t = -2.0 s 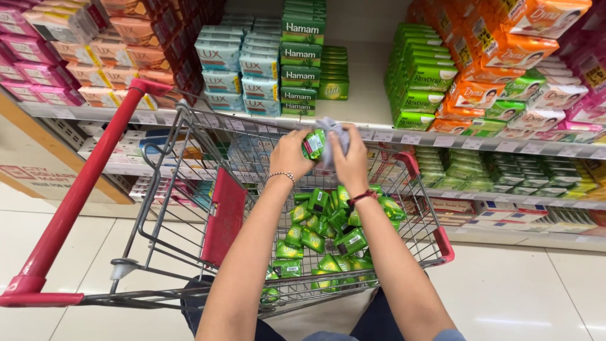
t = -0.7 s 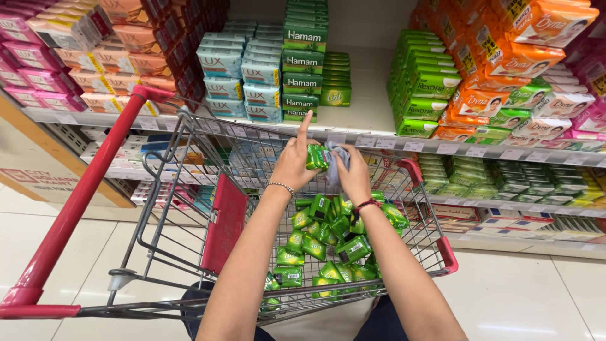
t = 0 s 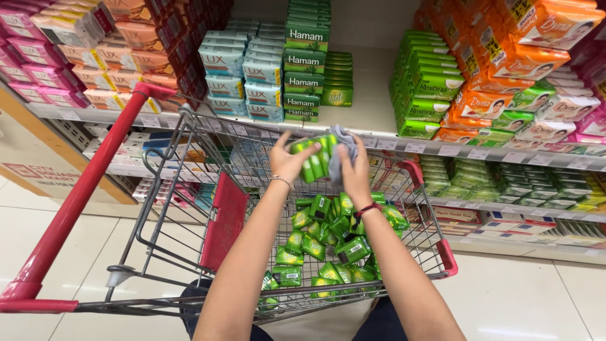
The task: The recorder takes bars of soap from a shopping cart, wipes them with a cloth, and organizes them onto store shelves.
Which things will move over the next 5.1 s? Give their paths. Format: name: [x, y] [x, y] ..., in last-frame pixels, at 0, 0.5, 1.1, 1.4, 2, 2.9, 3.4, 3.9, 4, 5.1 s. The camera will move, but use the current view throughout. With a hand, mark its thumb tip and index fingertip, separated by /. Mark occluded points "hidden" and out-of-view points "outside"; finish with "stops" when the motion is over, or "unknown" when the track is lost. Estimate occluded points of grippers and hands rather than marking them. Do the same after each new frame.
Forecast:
grey cloth: [343, 150] [349, 148] [339, 148] [326, 161] [335, 159] [321, 174] [323, 185] [343, 154] [339, 159] [323, 233]
green Liril soap multipack: [316, 157] [325, 155] [317, 153] [309, 152] [315, 146] [305, 150] [304, 150] [322, 166] [319, 169] [319, 174]
left hand: [321, 151]/[287, 124] [319, 134]/[332, 137] [310, 130]/[324, 141] [293, 126]/[322, 134] [317, 136]/[324, 143] [297, 138]/[321, 150] [296, 136]/[310, 143] [305, 137]/[307, 144] [304, 137]/[305, 144] [314, 148]/[301, 161]
right hand: [341, 147]/[348, 135] [344, 146]/[352, 134] [333, 152]/[343, 132] [309, 173]/[325, 141] [325, 176]/[330, 157] [317, 183]/[317, 175] [319, 192]/[319, 185] [331, 164]/[330, 149] [328, 169]/[327, 154] [331, 191]/[329, 145]

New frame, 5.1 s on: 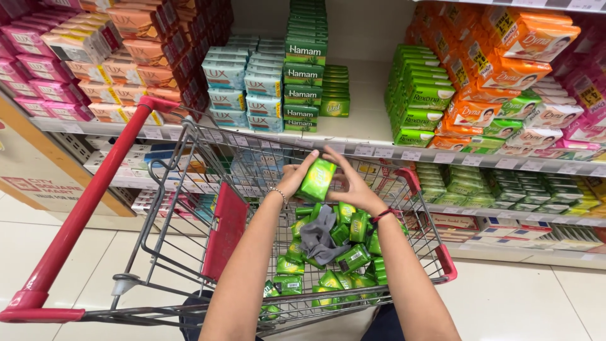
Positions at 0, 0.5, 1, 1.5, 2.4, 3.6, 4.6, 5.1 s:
grey cloth: [322, 237] [322, 237] [322, 237] [322, 237] [322, 237] [327, 192] [375, 209] [366, 194]
green Liril soap multipack: [317, 179] [336, 152] [344, 127] [334, 124] [332, 130] stops
green Liril soap multipack: hidden hidden [379, 242] [379, 242] [379, 242] [379, 242] [379, 235] [361, 208]
left hand: [312, 154]/[300, 168] [300, 136]/[308, 135] [336, 144]/[321, 130] [323, 141]/[313, 137] [303, 171]/[309, 148] [325, 213]/[328, 211] [372, 239]/[357, 231] [367, 223]/[350, 195]
right hand: [329, 194]/[326, 151] [335, 174]/[344, 145] [350, 143]/[362, 115] [338, 133]/[350, 127] [335, 150]/[361, 124] [339, 195]/[327, 173] [373, 216]/[387, 200] [367, 196]/[373, 192]

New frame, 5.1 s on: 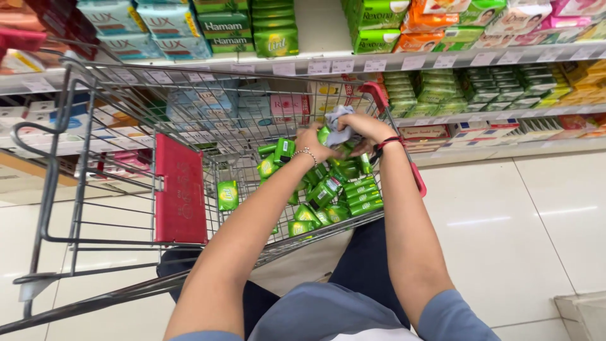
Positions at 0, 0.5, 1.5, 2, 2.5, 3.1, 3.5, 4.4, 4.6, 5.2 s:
grey cloth: [338, 125] [321, 60] [255, 91] [287, 85] [260, 97] [289, 83] [306, 130] [280, 102] [286, 97] [307, 108]
green Liril soap multipack: [333, 142] [275, 96] [241, 105] [246, 92] [248, 95] [257, 101] [287, 98] [247, 101] [250, 104] [286, 107]
left hand: [342, 157]/[321, 127] [295, 118]/[255, 82] [275, 117]/[242, 81] [217, 75]/[258, 76] [241, 87]/[232, 82] [248, 89]/[243, 80] [293, 106]/[277, 82] [268, 100]/[246, 81] [273, 102]/[247, 89] [275, 103]/[264, 99]
right hand: [340, 127]/[346, 120] [319, 73]/[324, 49] [257, 106]/[247, 87] [289, 87]/[289, 68] [257, 120]/[238, 103] [278, 95]/[272, 74] [323, 84]/[308, 75] [278, 105]/[274, 79] [284, 100]/[280, 78] [321, 84]/[311, 78]

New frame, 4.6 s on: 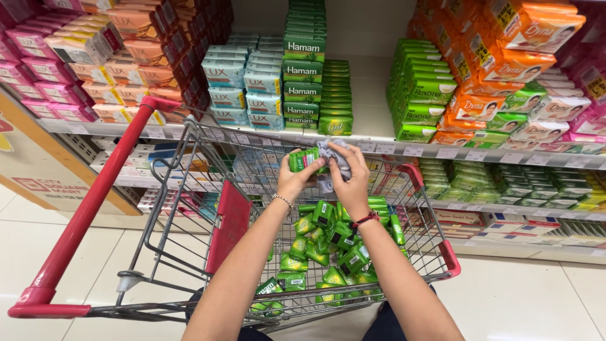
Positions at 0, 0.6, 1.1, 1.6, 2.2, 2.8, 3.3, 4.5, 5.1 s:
grey cloth: [335, 157] [348, 169] [350, 161] [349, 162] [341, 154] [334, 220] stops
green Liril soap multipack: [306, 160] [330, 166] [325, 177] [327, 179] [317, 170] [312, 190] [310, 169] [358, 82] [340, 65]
left hand: [320, 161]/[300, 150] [321, 163]/[310, 160] [327, 175]/[326, 161] [327, 174]/[327, 163] [313, 158]/[315, 155] [299, 159]/[308, 168] [290, 138]/[309, 151] [331, 137]/[308, 108] [336, 144]/[309, 117]
right hand: [332, 160]/[331, 144] [360, 153]/[353, 147] [360, 151]/[358, 147] [360, 151]/[358, 147] [343, 154]/[346, 144] [336, 196]/[328, 164] [332, 190]/[330, 157] [352, 104]/[367, 89] [334, 80]/[352, 57]

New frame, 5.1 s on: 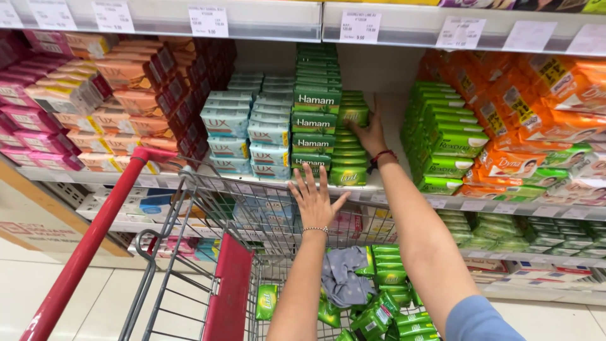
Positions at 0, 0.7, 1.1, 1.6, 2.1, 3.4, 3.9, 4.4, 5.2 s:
grey cloth: [346, 276] [346, 276] [346, 276] [346, 274] [353, 263] [400, 262] [397, 246] [358, 206] [339, 217]
green Liril soap multipack: [389, 265] [389, 265] [389, 265] [389, 265] [389, 265] [384, 273] [378, 260] [331, 215] [322, 198]
left hand: [349, 193]/[320, 166] [350, 193]/[320, 165] [345, 195]/[314, 169] [303, 255]/[305, 247] [344, 257]/[346, 247] [381, 274]/[372, 266] [370, 238]/[373, 247] [332, 200]/[342, 206] [318, 196]/[339, 192]
right hand: [345, 122]/[364, 97] [358, 122]/[373, 114] [382, 152]/[378, 145] [343, 295]/[329, 247] [359, 260]/[351, 250] [401, 252]/[402, 259] [401, 238]/[395, 243] [366, 205]/[371, 195] [332, 236]/[336, 213]

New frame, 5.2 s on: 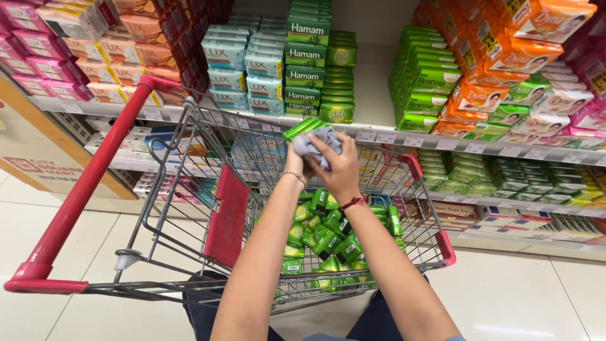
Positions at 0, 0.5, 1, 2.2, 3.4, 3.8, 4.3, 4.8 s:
grey cloth: [317, 147] [323, 145] [330, 145] [327, 152] [329, 185] [338, 145] [330, 146] [319, 153]
green Liril soap multipack: [305, 134] [313, 155] [322, 150] [306, 158] [329, 150] [322, 169] [310, 158] [306, 155]
left hand: [301, 132]/[321, 131] [299, 130]/[326, 140] [303, 132]/[313, 137] [322, 171]/[308, 148] [319, 130]/[317, 142] [316, 133]/[316, 158] [288, 134]/[307, 141] [281, 138]/[298, 140]
right hand: [309, 157]/[313, 136] [318, 151]/[318, 134] [319, 151]/[324, 132] [320, 150]/[330, 140] [342, 150]/[332, 151] [340, 146]/[338, 142] [321, 151]/[328, 134] [306, 162]/[310, 144]

